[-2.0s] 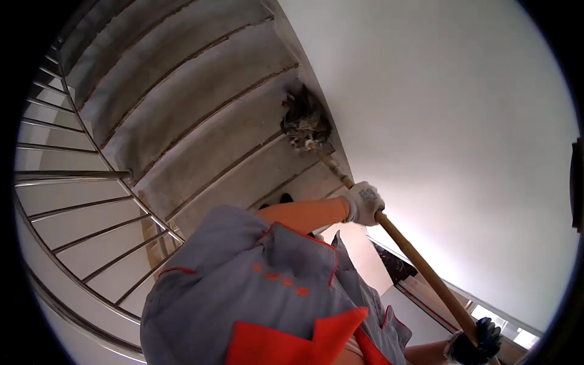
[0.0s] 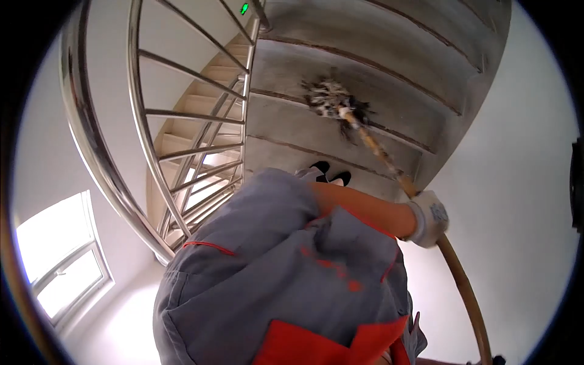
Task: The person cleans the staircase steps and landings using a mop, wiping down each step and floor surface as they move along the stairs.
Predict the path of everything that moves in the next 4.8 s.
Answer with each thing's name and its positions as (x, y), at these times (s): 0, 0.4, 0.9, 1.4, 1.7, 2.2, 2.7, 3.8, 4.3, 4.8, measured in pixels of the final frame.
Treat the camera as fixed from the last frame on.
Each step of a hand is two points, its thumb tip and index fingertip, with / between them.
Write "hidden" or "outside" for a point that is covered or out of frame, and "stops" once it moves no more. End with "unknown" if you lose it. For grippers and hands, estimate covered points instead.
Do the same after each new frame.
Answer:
string mop with bamboo handle: hidden (323, 163) (326, 158) (328, 166) (317, 162) (359, 165) (428, 229) (280, 157) (367, 216) (305, 188)

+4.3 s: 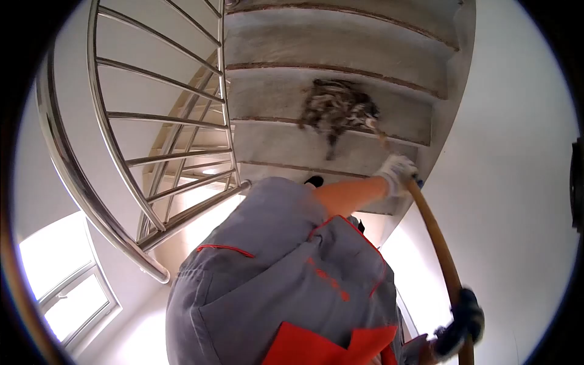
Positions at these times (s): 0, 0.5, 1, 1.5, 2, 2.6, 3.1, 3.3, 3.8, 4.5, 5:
string mop with bamboo handle: (416, 193) (349, 178) (298, 167) (336, 170) (431, 210) (371, 172) (304, 169) (293, 176) (295, 163) (377, 218) (296, 195)

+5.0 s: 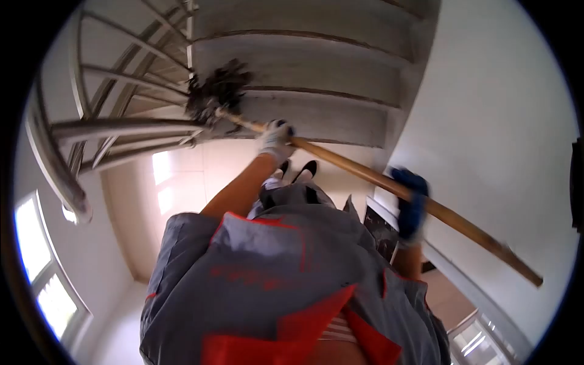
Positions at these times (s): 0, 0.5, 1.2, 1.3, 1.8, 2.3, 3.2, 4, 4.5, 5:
string mop with bamboo handle: (308, 147) (307, 157) (405, 198) (394, 204) (300, 163) (318, 169) (331, 201) (227, 199) (291, 208) (217, 212)
left hand: (293, 144)/(290, 134) (290, 145)/(288, 139) (402, 191)/(392, 183) (394, 199)/(383, 189) (271, 156)/(271, 144) (301, 159)/(299, 152) (318, 200)/(313, 196) (237, 183)/(232, 181) (300, 203)/(298, 195) (230, 206)/(225, 203)
right hand: (418, 193)/(408, 185) (398, 204)/(388, 207) (441, 361)/(443, 348) (443, 363)/(442, 351) (371, 198)/(361, 194) (397, 235)/(389, 234) (463, 272)/(457, 269) (254, 252)/(254, 249) (374, 334)/(385, 326) (314, 271)/(307, 265)

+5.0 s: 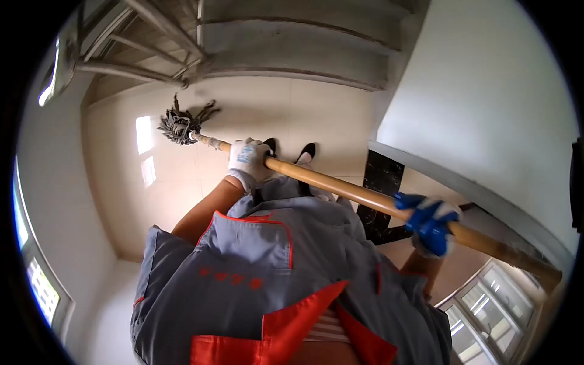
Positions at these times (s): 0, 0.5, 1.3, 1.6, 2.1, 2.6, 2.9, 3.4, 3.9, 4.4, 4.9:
string mop with bamboo handle: (279, 166) (248, 178) (322, 171) (314, 167) (232, 154) (233, 186) (277, 173) (330, 181) (259, 140) (209, 144) (355, 155)
left hand: (276, 162)/(268, 159) (243, 171)/(238, 162) (325, 163)/(322, 154) (312, 165)/(309, 156) (230, 151)/(225, 150) (238, 173)/(229, 166) (289, 166)/(285, 159) (342, 165)/(338, 159) (260, 121)/(259, 117) (218, 113)/(213, 109) (351, 140)/(352, 127)
right hand: (440, 229)/(429, 224) (273, 205)/(271, 199) (426, 287)/(432, 270) (475, 275)/(466, 258) (338, 176)/(333, 158) (322, 235)/(328, 226) (427, 268)/(420, 271) unknown

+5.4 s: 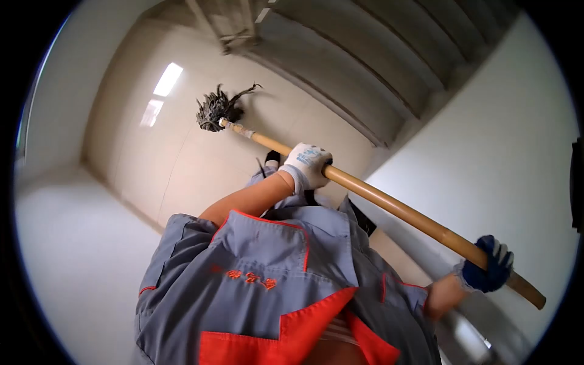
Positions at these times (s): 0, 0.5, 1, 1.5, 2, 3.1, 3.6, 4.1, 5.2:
string mop with bamboo handle: (336, 175) (188, 166) (228, 214) (312, 188) (361, 187) (313, 187) (346, 175) (331, 136) (284, 39)
left hand: (324, 176)/(324, 166) (196, 162)/(197, 157) (237, 199)/(236, 197) (333, 185)/(329, 176) (364, 189)/(361, 179) (309, 193)/(308, 184) (347, 177)/(339, 170) (337, 132)/(328, 130) (296, 51)/(291, 51)
right hand: (506, 263)/(498, 267) (302, 191)/(295, 186) (268, 257)/(266, 251) (490, 330)/(484, 315) (508, 342)/(501, 338) (434, 245)/(428, 250) (522, 287)/(508, 284) (532, 285)/(520, 273) (400, 54)/(394, 44)

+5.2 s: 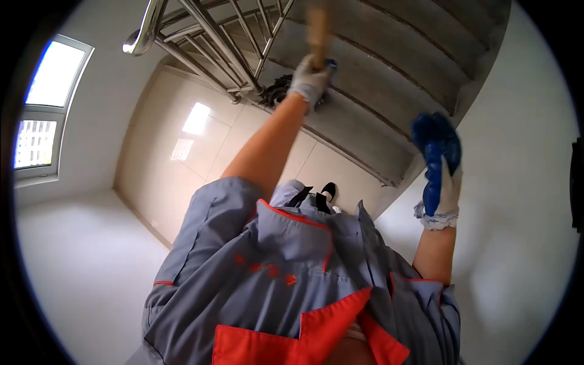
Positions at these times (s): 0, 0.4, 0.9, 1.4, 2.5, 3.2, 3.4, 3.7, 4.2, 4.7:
string mop with bamboo handle: (318, 50) (221, 96) (243, 107) (241, 127) (285, 87) (399, 144) (403, 151) (416, 168) (409, 178) (402, 170)
left hand: (331, 68)/(325, 65) (236, 81)/(241, 82) (273, 106)/(278, 105) (265, 119)/(268, 115) (313, 93)/(311, 92) (389, 146)/(389, 137) (388, 152)/(389, 143) (400, 164)/(402, 157) (392, 173)/(395, 170) (381, 164)/(384, 161)
right hand: (436, 149)/(437, 123) (398, 172)/(392, 163) (398, 171)/(390, 164) (381, 158)/(372, 154) (367, 118)/(371, 97) (505, 227)/(494, 221) (494, 243)/(489, 239) (492, 265)/(492, 260) (494, 261)/(484, 263) (484, 254)/(481, 245)

